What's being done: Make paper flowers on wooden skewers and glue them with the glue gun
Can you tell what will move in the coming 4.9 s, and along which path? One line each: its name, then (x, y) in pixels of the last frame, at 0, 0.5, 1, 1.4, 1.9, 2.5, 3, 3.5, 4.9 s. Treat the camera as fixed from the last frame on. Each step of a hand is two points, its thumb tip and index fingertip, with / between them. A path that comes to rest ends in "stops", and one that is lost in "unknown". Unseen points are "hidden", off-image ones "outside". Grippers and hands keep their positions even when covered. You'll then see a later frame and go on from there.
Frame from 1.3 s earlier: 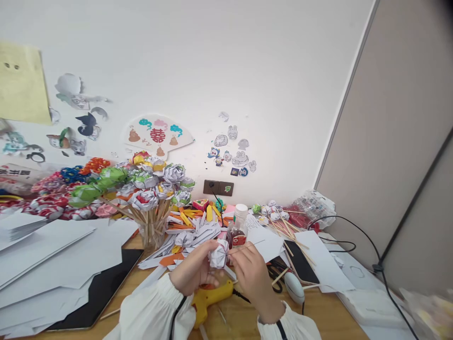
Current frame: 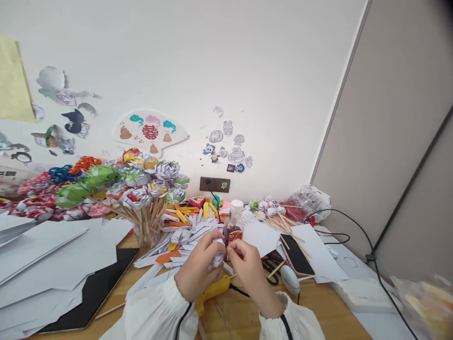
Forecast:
white and pink paper flower on a skewer: (217, 255) (215, 256) (209, 253) (207, 259) (208, 264) (215, 267) (211, 270) (205, 275) (209, 271)
left hand: (217, 263)/(227, 258) (223, 258)/(230, 244) (215, 260)/(220, 246) (218, 244)/(220, 250) (215, 241)/(215, 269) (220, 250)/(223, 254) (224, 248)/(219, 258) (222, 243)/(224, 265) (220, 247)/(216, 252)
right hand: (228, 249)/(227, 258) (229, 249)/(225, 257) (224, 259)/(224, 265) (224, 272)/(213, 283) (223, 270)/(210, 276) (227, 252)/(234, 265) (228, 256)/(224, 254) (222, 274)/(212, 259) (224, 264)/(220, 274)

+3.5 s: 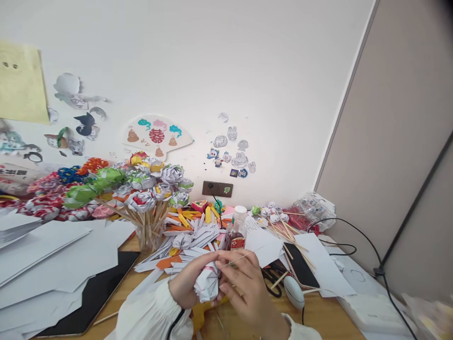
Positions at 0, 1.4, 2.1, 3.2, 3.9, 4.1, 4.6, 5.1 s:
left hand: (225, 250)/(226, 273) (223, 254)/(218, 259) (221, 250)/(218, 259) (220, 255)/(220, 263) (217, 251)/(215, 260) (217, 253)/(217, 262) (221, 256)/(221, 268) (223, 258)/(221, 273)
right hand: (224, 282)/(215, 266) (227, 272)/(223, 283) (227, 284)/(218, 277) (228, 278)/(223, 279) (226, 271)/(219, 272) (226, 272)/(221, 280) (222, 278)/(215, 281) (221, 278)/(219, 282)

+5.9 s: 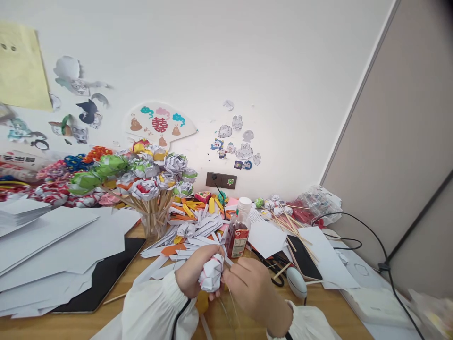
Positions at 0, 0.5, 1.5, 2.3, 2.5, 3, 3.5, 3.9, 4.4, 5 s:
white and pink paper flower on a skewer: (212, 273) (212, 269) (221, 258) (221, 264) (221, 264) (223, 267) (217, 260) (217, 295) (223, 294) (225, 279)
left hand: (226, 253)/(226, 263) (224, 247)/(222, 253) (236, 260)/(237, 253) (234, 259)/(236, 263) (233, 260)/(233, 268) (230, 245)/(229, 255) (229, 236)/(222, 247) (234, 274)/(230, 281) (243, 269)/(237, 285) (239, 248)/(236, 267)
right hand: (226, 279)/(223, 282) (230, 273)/(223, 276) (232, 258)/(229, 268) (236, 258)/(233, 269) (235, 258)/(233, 273) (237, 262)/(230, 274) (244, 253)/(247, 264) (237, 266)/(244, 277) (252, 248)/(254, 236) (239, 250)/(237, 255)

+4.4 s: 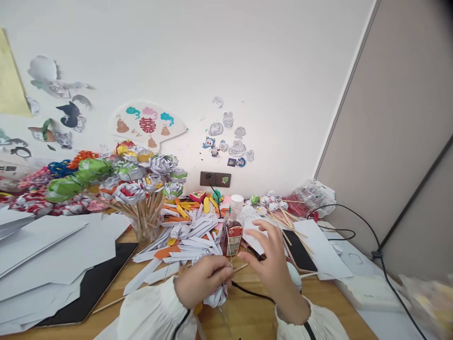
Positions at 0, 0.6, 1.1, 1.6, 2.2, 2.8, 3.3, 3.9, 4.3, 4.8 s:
white and pink paper flower on a skewer: (216, 295) (216, 279) (215, 288) (221, 262) (214, 258) (217, 258) (219, 257) (219, 251) (220, 251) (221, 248)
left hand: (236, 268)/(231, 285) (230, 247)/(228, 266) (235, 260)/(226, 279) (226, 245)/(228, 246) (215, 268)/(225, 241) (219, 260)/(230, 247) (223, 265)/(225, 258) (211, 264)/(222, 265) (211, 261)/(225, 258) (213, 261)/(227, 255)
right hand: (243, 247)/(246, 235) (231, 250)/(230, 254) (225, 263)/(222, 265) (238, 247)/(238, 248) (239, 258)/(230, 246) (221, 272)/(221, 248) (233, 263)/(227, 250) (228, 269)/(227, 270) (230, 264)/(224, 269) (237, 267)/(226, 275)

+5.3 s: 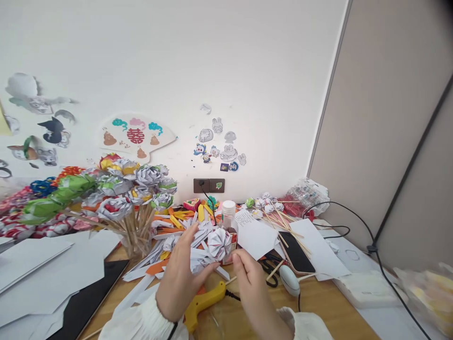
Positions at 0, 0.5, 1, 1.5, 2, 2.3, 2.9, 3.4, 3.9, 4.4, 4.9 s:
white and pink paper flower on a skewer: (219, 244) (212, 241) (201, 241) (205, 245) (219, 238) (217, 241) (176, 228) (186, 235) (206, 224) (214, 222) (240, 205)
left hand: (211, 256)/(205, 231) (214, 254)/(221, 246) (213, 255)/(209, 245) (209, 261)/(212, 244) (212, 259)/(217, 264) (209, 256)/(210, 258) (188, 235)/(191, 241) (200, 246)/(197, 242) (209, 253)/(207, 245) (204, 253)/(206, 244) (205, 250)/(209, 246)
right hand: (234, 254)/(227, 268) (220, 263)/(212, 269) (211, 275)/(205, 295) (212, 256)/(214, 232) (226, 250)/(229, 222) (225, 258)/(227, 225) (206, 267)/(205, 247) (197, 271)/(197, 271) (201, 267)/(195, 278) (200, 270)/(196, 275) (239, 241)/(240, 257)

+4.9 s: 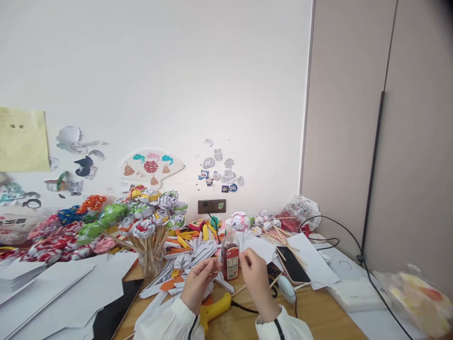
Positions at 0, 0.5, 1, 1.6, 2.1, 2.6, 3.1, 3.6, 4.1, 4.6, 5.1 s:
white and pink paper flower on a skewer: (240, 222) (278, 218) (280, 217) hidden hidden hidden hidden hidden hidden hidden hidden
plain white paper flower: (207, 290) (207, 290) (207, 290) (207, 290) (207, 290) (207, 290) (203, 283) (203, 278) (195, 255) (202, 263) (211, 269)
yellow glue gun: (212, 311) (212, 311) (212, 311) (212, 311) (212, 311) (212, 311) (205, 311) (206, 319) (210, 315) stops
left hand: (214, 261)/(217, 259) (208, 258)/(209, 258) (209, 259)/(208, 259) (208, 258)/(209, 260) (206, 256)/(206, 259) (181, 251)/(184, 254) (203, 297)/(206, 285) (200, 288)/(203, 277) (195, 263)/(192, 254) (206, 271)/(201, 253) (213, 279)/(211, 260)
right hand: (241, 254)/(243, 267) (271, 239)/(273, 247) (274, 241)/(277, 247) (331, 259)/(336, 261) (328, 250)/(336, 245) (283, 252)/(279, 248) (223, 292)/(216, 295) (210, 335)/(216, 311) (227, 284)/(221, 277) (233, 285)/(224, 286) (226, 286)/(221, 292)

